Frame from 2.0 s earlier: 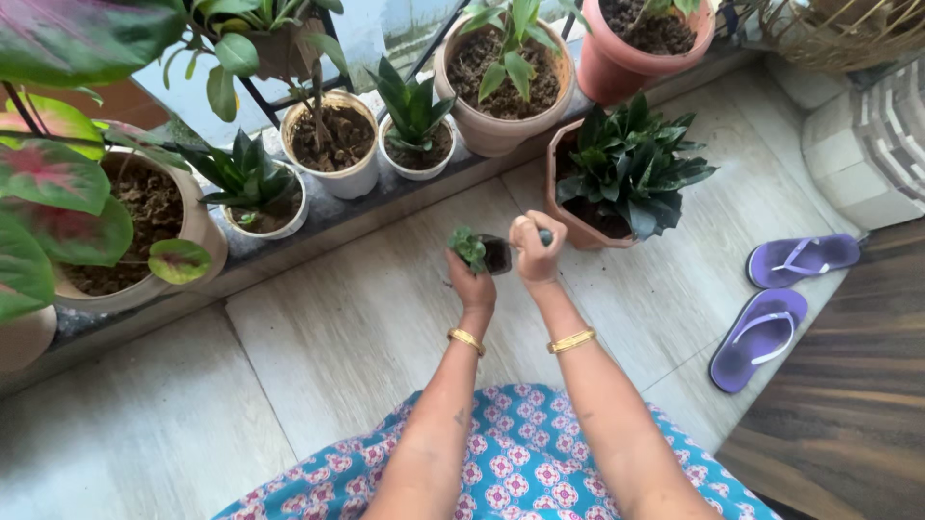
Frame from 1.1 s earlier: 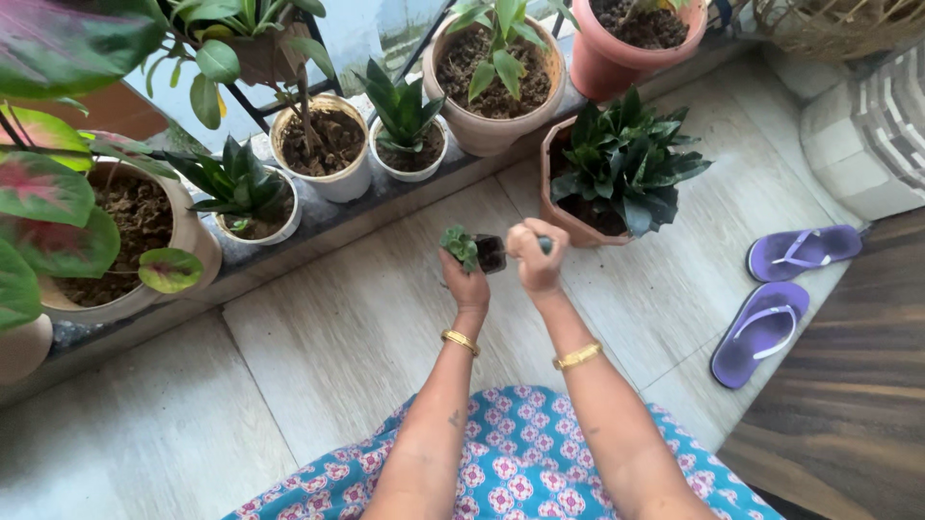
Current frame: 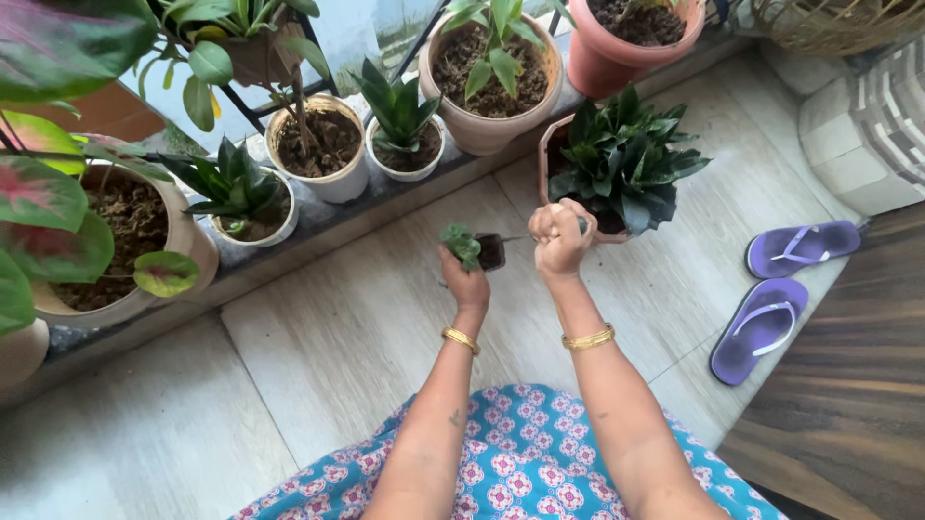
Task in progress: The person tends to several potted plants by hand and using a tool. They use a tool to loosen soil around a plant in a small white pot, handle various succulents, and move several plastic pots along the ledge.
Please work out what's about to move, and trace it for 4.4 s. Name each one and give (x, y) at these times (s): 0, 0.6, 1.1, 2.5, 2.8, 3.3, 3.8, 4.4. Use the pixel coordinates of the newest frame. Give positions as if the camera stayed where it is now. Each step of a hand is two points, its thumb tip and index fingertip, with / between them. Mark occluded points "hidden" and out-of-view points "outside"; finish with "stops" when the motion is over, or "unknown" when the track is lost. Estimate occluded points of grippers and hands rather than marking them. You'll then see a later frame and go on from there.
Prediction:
green-handled screwdriver: (542, 234) (530, 236) (518, 241) (522, 243) (522, 238) (527, 232) (516, 240) (520, 239)
right hand: (557, 211)/(564, 234) (537, 216)/(545, 240) (518, 222)/(526, 245) (520, 224)/(527, 245) (531, 218)/(537, 242) (533, 216)/(542, 240) (517, 218)/(526, 244) (523, 217)/(529, 242)

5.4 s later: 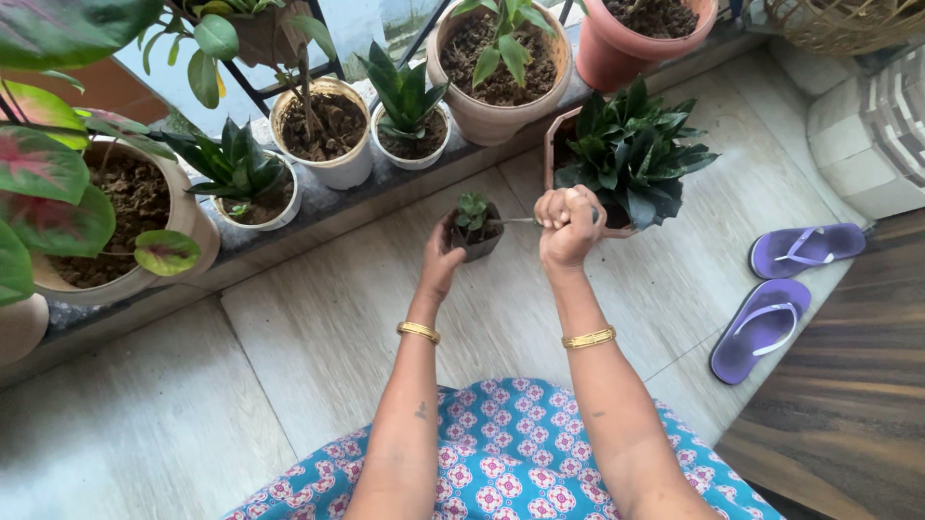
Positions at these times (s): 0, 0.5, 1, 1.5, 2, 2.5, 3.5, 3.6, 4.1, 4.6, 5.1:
green-handled screwdriver: (545, 220) (540, 222) (513, 231) (505, 234) (539, 216) (560, 207) (545, 220) (537, 218) (510, 214) (524, 217) (535, 217)
left hand: (461, 251)/(456, 211) (483, 257)/(457, 214) (485, 259)/(470, 216) (488, 261)/(457, 202) (492, 254)/(460, 212) (508, 275)/(460, 252) (483, 247)/(438, 227) (477, 241)/(436, 224) (458, 225)/(443, 208) (457, 234)/(448, 212) (483, 257)/(445, 221)
right hand: (572, 194)/(573, 220) (562, 195)/(565, 220) (516, 216)/(521, 239) (512, 221)/(515, 244) (558, 196)/(566, 224) (610, 176)/(605, 206) (569, 191)/(574, 219) (558, 193)/(562, 221) (509, 192)/(516, 216) (530, 187)/(536, 209) (546, 182)/(553, 207)

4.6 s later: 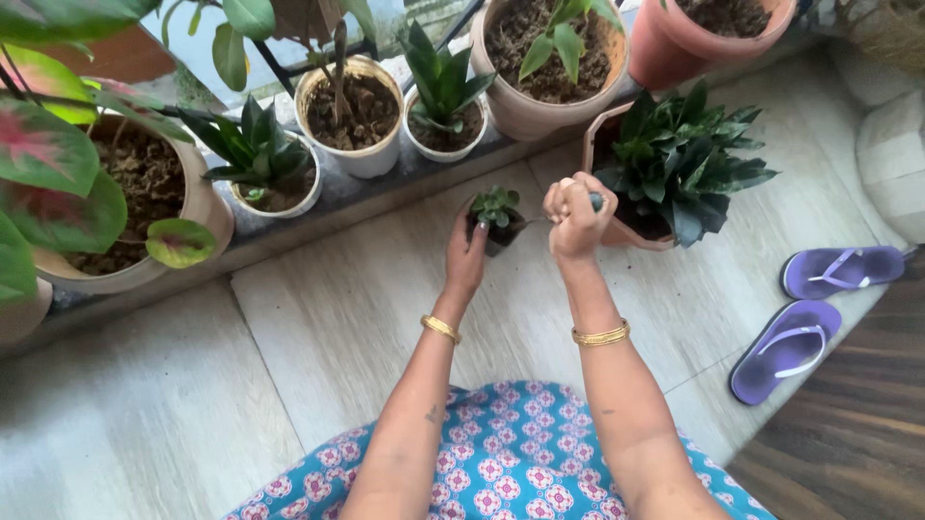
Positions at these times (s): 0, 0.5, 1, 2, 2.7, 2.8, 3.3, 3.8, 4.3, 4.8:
green-handled screwdriver: (556, 215) (568, 217) (577, 213) (636, 165) (590, 180) stops
left hand: (482, 226)/(474, 201) (507, 252)/(470, 211) (498, 241)/(457, 202) (487, 230)/(468, 207) (487, 226)/(470, 195) (487, 228)/(470, 197) (487, 231)/(472, 198) (485, 229)/(470, 199) (486, 220)/(489, 196) (480, 208)/(480, 182)
right hand: (570, 187)/(575, 212) (589, 185)/(594, 212) (607, 184)/(607, 214) (642, 129)/(633, 153) (512, 215)/(515, 215) (514, 218)/(517, 216) (515, 219)/(519, 216) (513, 224)/(508, 218) (521, 214)/(527, 207) (526, 223)/(529, 200)

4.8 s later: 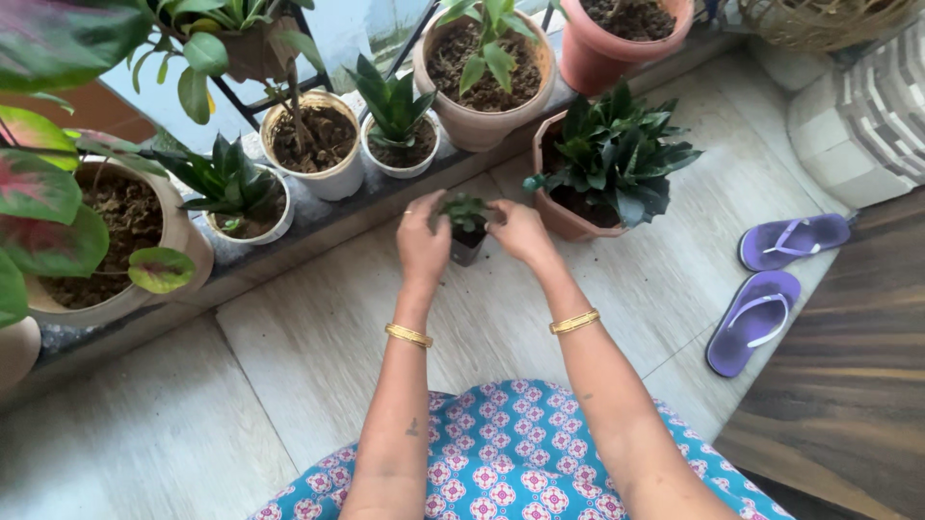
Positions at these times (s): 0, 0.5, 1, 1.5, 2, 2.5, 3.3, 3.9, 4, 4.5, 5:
small succulent in clear plastic pot: (465, 230) (463, 230) (468, 235) (473, 236) (467, 206) (486, 190) (721, 102) outside (826, 6) (724, 38) (694, 41)
left hand: (443, 216)/(439, 192) (436, 237)/(437, 226) (441, 254)/(447, 234) (441, 249)/(450, 226) (464, 253)/(441, 193) (489, 224)/(454, 184) (542, 237)/(513, 174) (545, 197)/(535, 125) (550, 195)/(537, 118) (574, 184)/(547, 114) (586, 175)/(555, 106)
right hand: (491, 227)/(492, 206) (467, 264)/(486, 219) (464, 258)/(482, 222) (471, 256)/(484, 219) (470, 244)/(481, 171) (454, 231)/(518, 170) (667, 129)/(753, 88) (795, 30)/outside (781, 32)/outside (692, 56)/(745, 38) (664, 52)/(714, 34)

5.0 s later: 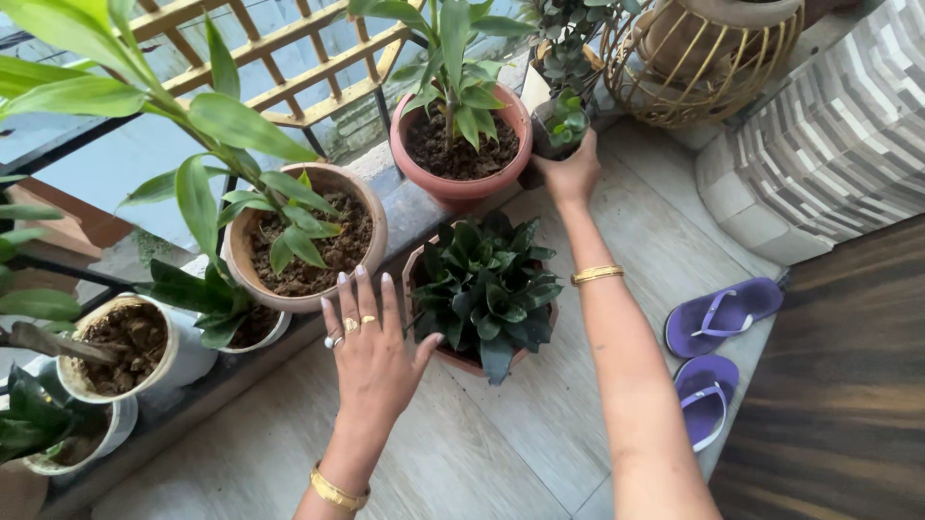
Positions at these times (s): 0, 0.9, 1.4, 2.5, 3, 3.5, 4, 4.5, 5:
small succulent in clear plastic pot: (556, 133) (549, 106) (541, 93) (530, 83) (529, 79) (532, 81) (532, 95) stops
left hand: (438, 337)/(382, 275) (441, 344)/(382, 278) (443, 348)/(386, 280) (446, 351)/(391, 278) (446, 351)/(391, 276) (442, 348)/(388, 276) (435, 347)/(387, 279) (428, 361)/(387, 292) (416, 353)/(388, 289)
right hand: (528, 149)/(576, 122) (524, 147)/(559, 117) (529, 129)/(555, 108) (515, 118)/(547, 88) (516, 115)/(544, 88) (513, 128)/(553, 92) (537, 146)/(543, 127) (548, 160)/(549, 139) (548, 223)/(542, 208)

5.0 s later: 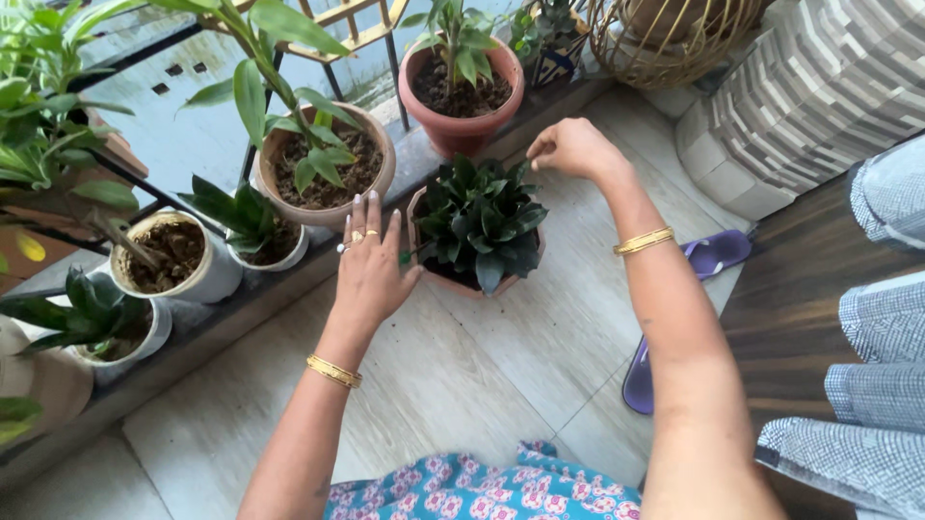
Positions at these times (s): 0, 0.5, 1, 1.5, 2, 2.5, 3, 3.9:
green-handled screwdriver: (410, 256) (410, 256) (430, 278) (454, 255) (476, 230) (471, 235) (447, 255) (413, 266)
small white pot with snake plant: (267, 238) (267, 238) (267, 238) (267, 238) (267, 238) (271, 238) (258, 238) (271, 272)
left hand: (419, 268)/(396, 208) (401, 275)/(366, 241) (431, 285)/(397, 255) (442, 307)/(426, 264) (436, 314)/(415, 274) (317, 266)/(290, 266) (275, 267)/(264, 269) (293, 285)/(287, 286)
right hand: (538, 166)/(533, 155) (506, 201)/(498, 179) (433, 296)/(411, 281) (457, 270)/(454, 261) (465, 247)/(469, 235) (458, 254)/(460, 238) (429, 272)/(428, 256) (407, 280)/(403, 266)

